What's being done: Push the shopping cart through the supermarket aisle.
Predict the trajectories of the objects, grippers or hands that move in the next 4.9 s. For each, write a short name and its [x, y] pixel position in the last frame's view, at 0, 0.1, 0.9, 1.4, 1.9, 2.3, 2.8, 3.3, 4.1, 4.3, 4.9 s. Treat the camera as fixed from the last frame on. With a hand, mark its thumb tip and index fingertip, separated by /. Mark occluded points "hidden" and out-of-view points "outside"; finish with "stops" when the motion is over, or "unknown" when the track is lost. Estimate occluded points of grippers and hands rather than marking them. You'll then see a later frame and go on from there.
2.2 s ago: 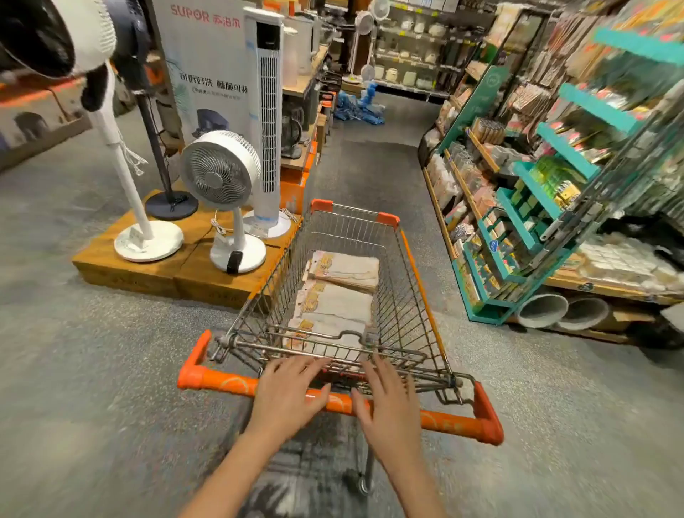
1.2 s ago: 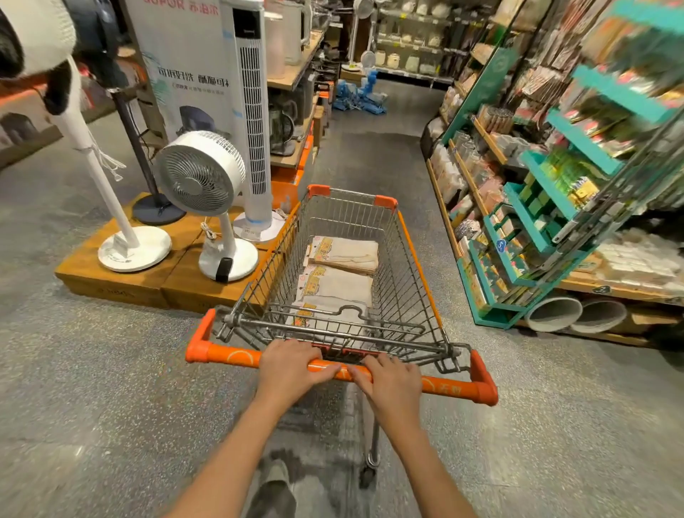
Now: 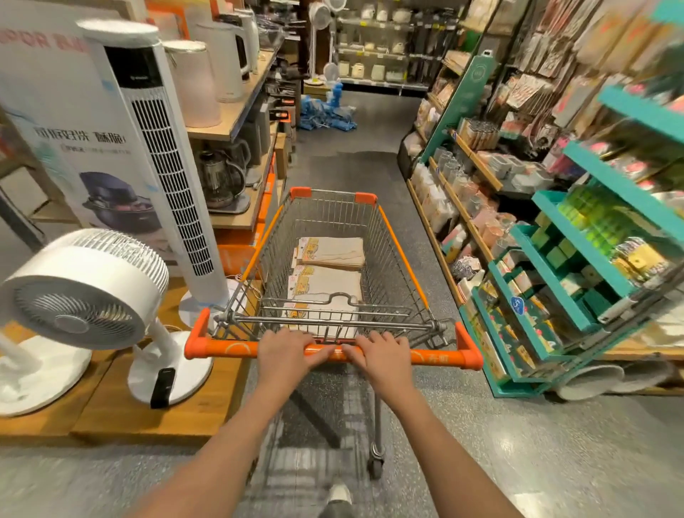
shopping cart with orange handle: [331, 280] [334, 265] [334, 198] [331, 172] [329, 154] [330, 143] [331, 134] [328, 125] stops
left hand: [339, 346]/[311, 345] [341, 321]/[314, 321] [338, 216]/[322, 223] [333, 177]/[319, 186] [329, 152]/[318, 159] [332, 133]/[321, 143] [333, 119]/[323, 129] [328, 99]/[320, 114] [327, 94]/[318, 103] [329, 86]/[320, 98] [332, 91]/[330, 100]
right hand: [342, 345]/[358, 344] [345, 322]/[359, 326] [344, 219]/[354, 223] [338, 179]/[346, 184] [334, 154]/[341, 160] [335, 137]/[341, 145] [336, 123]/[341, 129] [331, 110]/[335, 116] [325, 100]/[331, 105] [329, 100]/[331, 102] [333, 100]/[332, 98]

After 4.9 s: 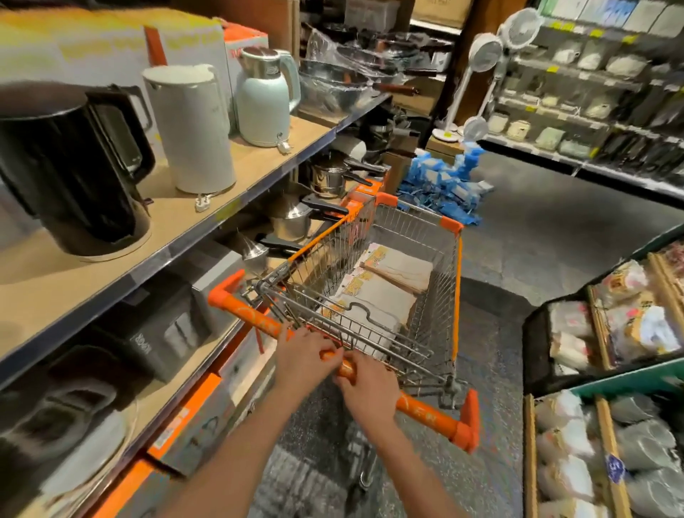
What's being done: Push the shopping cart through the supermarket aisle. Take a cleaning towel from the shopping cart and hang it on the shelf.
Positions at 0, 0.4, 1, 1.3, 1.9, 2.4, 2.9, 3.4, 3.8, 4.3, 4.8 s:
shopping cart with orange handle: [374, 294] [367, 300] [346, 313] [352, 332] stops
white cleaning towel pack with loose thread: [398, 267] [398, 267] [398, 267] [398, 267] [398, 267] [398, 267] [398, 267] [393, 285] stops
left hand: [343, 344]/[332, 357] [328, 360]/[312, 383] [336, 387]/[327, 364] [431, 398]/[414, 368] [441, 373]/[406, 345] [406, 284]/[385, 270] [392, 264]/[371, 257] [384, 280]/[363, 276] stops
right hand: [336, 371]/[343, 353] [366, 428]/[370, 392] [389, 481]/[392, 432] [470, 432]/[461, 387] [490, 342]/[470, 308] [432, 268]/[423, 249] [394, 253]/[388, 243] [375, 271]/[367, 260] [370, 271]/[364, 268] [373, 275]/[364, 263] [375, 271]/[366, 259]

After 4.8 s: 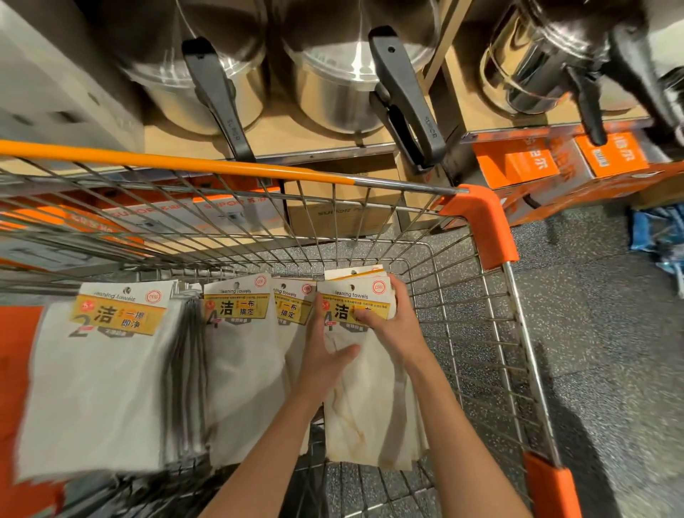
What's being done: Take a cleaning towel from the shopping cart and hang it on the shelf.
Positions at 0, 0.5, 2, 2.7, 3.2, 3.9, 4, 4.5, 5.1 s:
right hand: [356, 316]/[379, 277] [374, 315]/[408, 253] unknown

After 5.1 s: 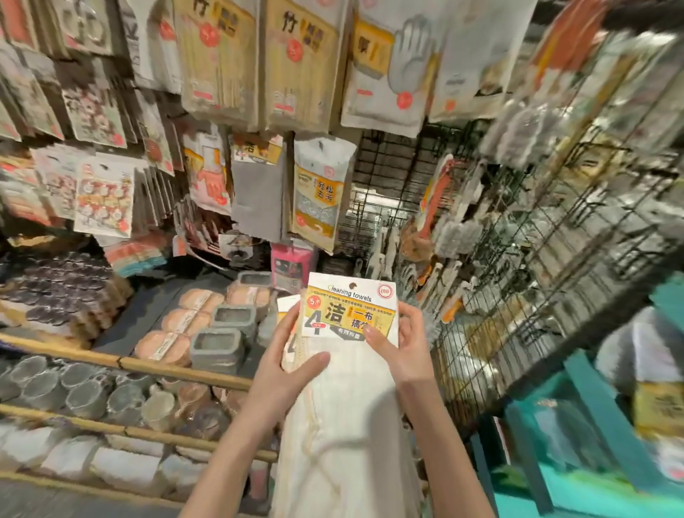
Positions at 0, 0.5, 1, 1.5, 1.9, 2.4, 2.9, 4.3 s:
white cleaning towel pack with loose thread: [344, 397] [339, 367] [328, 343] [345, 323] [336, 298] [339, 282] [348, 265] [331, 212]
white cleaning towel pack: hidden [294, 300] [286, 298] [294, 312] [257, 308] [265, 303] [274, 295] [299, 306]
left hand: [325, 356]/[301, 306] [332, 335]/[312, 287] [309, 302]/[298, 271] [290, 294]/[276, 257] [242, 284]/[230, 248] [254, 288]/[241, 253] [262, 284]/[248, 246] [287, 289]/[266, 249]
right hand: [362, 329]/[386, 306] [374, 280]/[380, 278] [357, 271]/[358, 270] [365, 260]/[365, 250] [356, 251]/[358, 243] [358, 252]/[357, 246] [357, 247]/[359, 242] [309, 257]/[315, 242]

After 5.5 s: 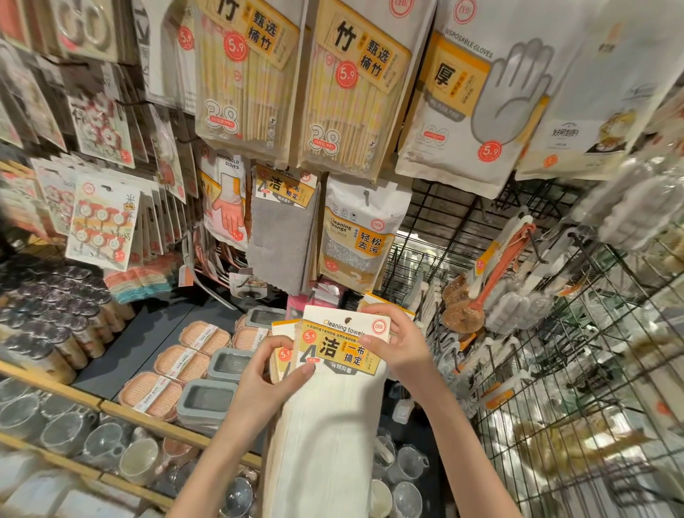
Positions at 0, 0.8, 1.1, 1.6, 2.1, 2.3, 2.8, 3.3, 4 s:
white cleaning towel pack: [329, 417] [374, 362] [376, 345] [382, 345] [380, 340] [382, 338] [384, 324] [379, 301] [379, 301]
white cleaning towel pack: [280, 347] [290, 386] [283, 385] [289, 387] [291, 392] [293, 394] [296, 395] [312, 391] [312, 426]
left hand: [313, 368]/[299, 351] [272, 352]/[264, 334] [255, 358]/[246, 337] [261, 364]/[253, 343] [264, 373]/[255, 351] [263, 376]/[256, 353] [268, 376]/[258, 344] [288, 365]/[258, 311] [297, 378]/[276, 329]
right hand: [362, 340]/[362, 317] [402, 329]/[402, 313] [397, 327]/[396, 313] [402, 334]/[401, 321] [395, 326]/[394, 313] [398, 327]/[398, 315] [397, 316]/[401, 306] [381, 317]/[385, 308] [326, 344]/[336, 328]

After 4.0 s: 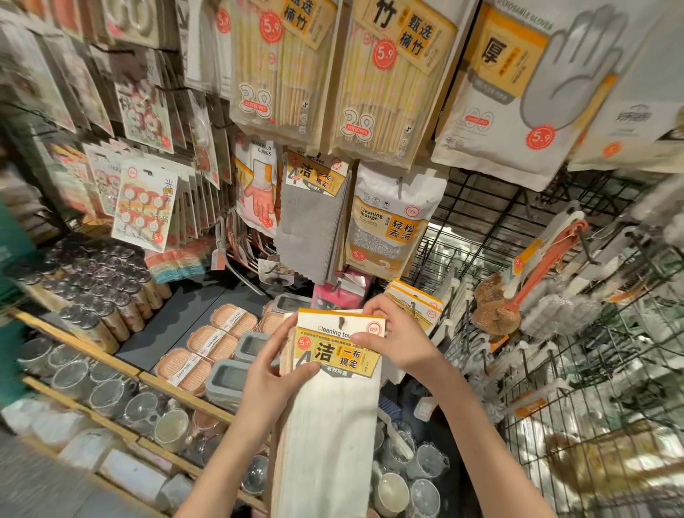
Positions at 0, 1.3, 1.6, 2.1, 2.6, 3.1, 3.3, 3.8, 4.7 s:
white cleaning towel pack: [331, 417] [399, 366] [394, 362] [400, 339] [398, 335] [409, 299] stops
white cleaning towel pack: hidden [294, 386] [295, 381] [293, 379] [309, 383] [331, 405] [330, 411] [376, 384] [404, 347]
left hand: [319, 368]/[301, 317] [272, 338]/[266, 310] [274, 336]/[269, 307] [275, 337]/[267, 308] [292, 344]/[280, 306] [318, 358]/[312, 315] [319, 367]/[314, 322] [317, 364]/[312, 331] [302, 354]/[304, 333]
right hand: [350, 335]/[361, 321] [424, 323]/[424, 310] [421, 323]/[422, 313] [419, 313]/[424, 305] [427, 306]/[435, 295] [353, 329]/[353, 302] [362, 335]/[356, 320] [411, 339]/[403, 325] [424, 315]/[427, 309]

